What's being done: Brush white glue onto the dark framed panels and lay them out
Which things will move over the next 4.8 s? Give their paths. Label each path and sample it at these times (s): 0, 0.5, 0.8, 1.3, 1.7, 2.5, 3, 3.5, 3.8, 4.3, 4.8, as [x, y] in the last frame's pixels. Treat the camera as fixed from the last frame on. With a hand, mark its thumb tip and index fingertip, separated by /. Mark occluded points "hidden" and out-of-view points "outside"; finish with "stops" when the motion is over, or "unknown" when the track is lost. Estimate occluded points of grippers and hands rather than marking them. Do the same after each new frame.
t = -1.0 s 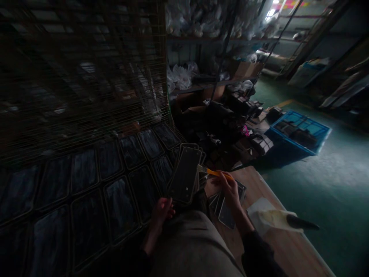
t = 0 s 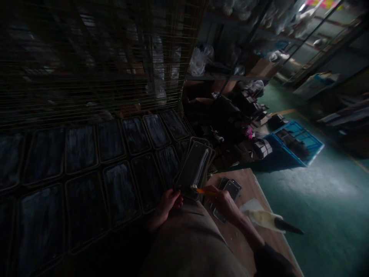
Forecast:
yellow-handled glue brush: [201, 192] [213, 150] [196, 170] [202, 162] [200, 156] [211, 153] [193, 183] [213, 177] [221, 169] [217, 180] [217, 180]
dark framed panel: [194, 168] [193, 169] [194, 169] [194, 169] [192, 169] [193, 167] [195, 167] [195, 167] [197, 167] [201, 166] [202, 163]
left hand: [182, 189]/[179, 194] [182, 189]/[179, 193] [182, 190]/[178, 194] [182, 189]/[179, 193] [181, 190]/[178, 194] [182, 189]/[180, 192] [182, 190]/[180, 192] [183, 191]/[180, 194] [182, 190]/[181, 191] [195, 187]/[196, 188] [197, 184]/[198, 188]
right hand: [209, 194]/[203, 191] [213, 153]/[210, 151] [202, 176]/[198, 173] [207, 164]/[204, 162] [204, 158]/[201, 156] [213, 159]/[210, 156] [200, 188]/[196, 185] [221, 181]/[218, 177] [226, 183]/[222, 175] [212, 193]/[207, 186] [210, 192]/[207, 185]

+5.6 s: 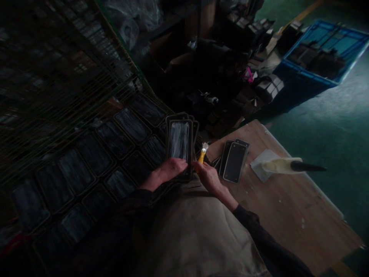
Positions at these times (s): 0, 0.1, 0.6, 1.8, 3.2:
left hand: [183, 167]/[184, 171] [183, 166]/[185, 170] [185, 168]/[186, 170] [185, 165]/[187, 168] [173, 171]/[175, 170]

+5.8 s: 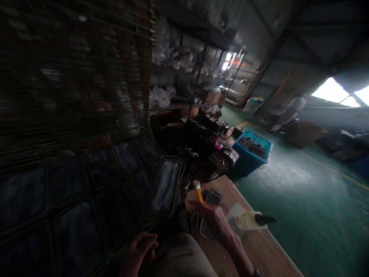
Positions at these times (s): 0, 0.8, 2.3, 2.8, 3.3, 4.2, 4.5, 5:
yellow-handled glue brush: [199, 194] [178, 175] [164, 197] [161, 190] [173, 164] [175, 178] [175, 169] [181, 163]
dark framed panel: [165, 185] [165, 185] [164, 187] [164, 186] [164, 186] [165, 187] [165, 186] [161, 169]
left hand: [156, 235]/[153, 247] [138, 250]/[137, 256] [154, 214]/[155, 218] [153, 212]/[153, 217] [153, 211]/[154, 215] [154, 211]/[152, 212] [156, 208]/[156, 208] [152, 170]/[152, 171]
right hand: [198, 213]/[191, 206] [181, 179]/[178, 177] [171, 194]/[168, 194] [167, 182]/[165, 185] [177, 165]/[175, 165] [180, 177]/[178, 177] [180, 169]/[178, 170] [184, 173]/[181, 169]

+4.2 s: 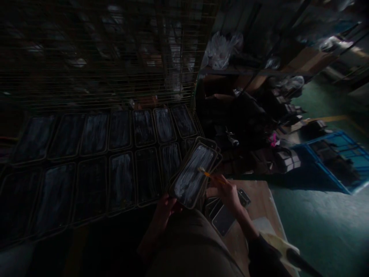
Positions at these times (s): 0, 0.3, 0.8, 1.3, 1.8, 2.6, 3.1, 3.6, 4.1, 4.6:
yellow-handled glue brush: [208, 175] [212, 163] [221, 156] [220, 160] [222, 161] [223, 157] [214, 148] [203, 187] [210, 155] [200, 170]
dark framed panel: [194, 174] [194, 174] [194, 161] [152, 108] [143, 123] stops
left hand: [177, 198]/[175, 195] [179, 197]/[180, 194] [184, 163]/[184, 164] [140, 110]/[139, 110] [139, 129]/[141, 130] [167, 170]/[166, 177] [180, 183]/[177, 185] stops
right hand: [216, 178]/[212, 174] [219, 168]/[214, 166] [221, 171]/[218, 163] [213, 176]/[211, 165] [212, 175]/[214, 166] [220, 170]/[217, 161] [215, 155]/[212, 150] [210, 198]/[205, 193] [217, 155]/[214, 154] [206, 174]/[201, 172]

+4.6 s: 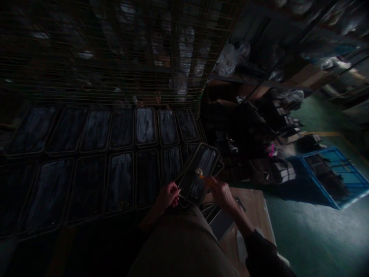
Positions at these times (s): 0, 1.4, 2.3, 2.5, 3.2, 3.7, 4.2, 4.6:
yellow-handled glue brush: [203, 178] [199, 179] [231, 164] [233, 171] [225, 175] [225, 174] [229, 176] [222, 157]
dark framed panel: [198, 173] [198, 172] [199, 173] [201, 172] [186, 128] [168, 124] stops
left hand: [182, 188]/[177, 190] [180, 189]/[178, 191] [185, 188]/[181, 190] [186, 184]/[185, 184] [172, 129]/[171, 128] [165, 134]/[160, 137] [174, 161]/[173, 162] [186, 187]/[181, 183]
right hand: [208, 183]/[203, 180] [206, 190]/[202, 186] [234, 177]/[231, 170] [225, 179]/[221, 173] [209, 182]/[212, 174] [209, 182]/[212, 175] [218, 185]/[215, 175] [225, 167]/[221, 159]

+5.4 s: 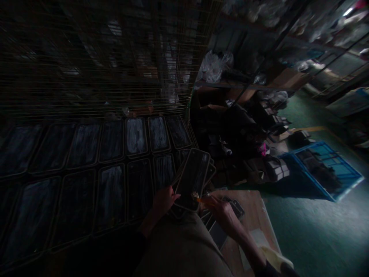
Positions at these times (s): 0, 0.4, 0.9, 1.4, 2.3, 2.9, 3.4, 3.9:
yellow-handled glue brush: [201, 200] [203, 182] [200, 161] [196, 196] [200, 159] [194, 180] [199, 175] [214, 164]
right hand: [209, 206]/[202, 202] [209, 180]/[205, 181] [202, 168]/[199, 165] [203, 193]/[199, 199] [208, 157]/[205, 158] [201, 184]/[196, 181] [202, 180]/[198, 177] [219, 168]/[215, 165]

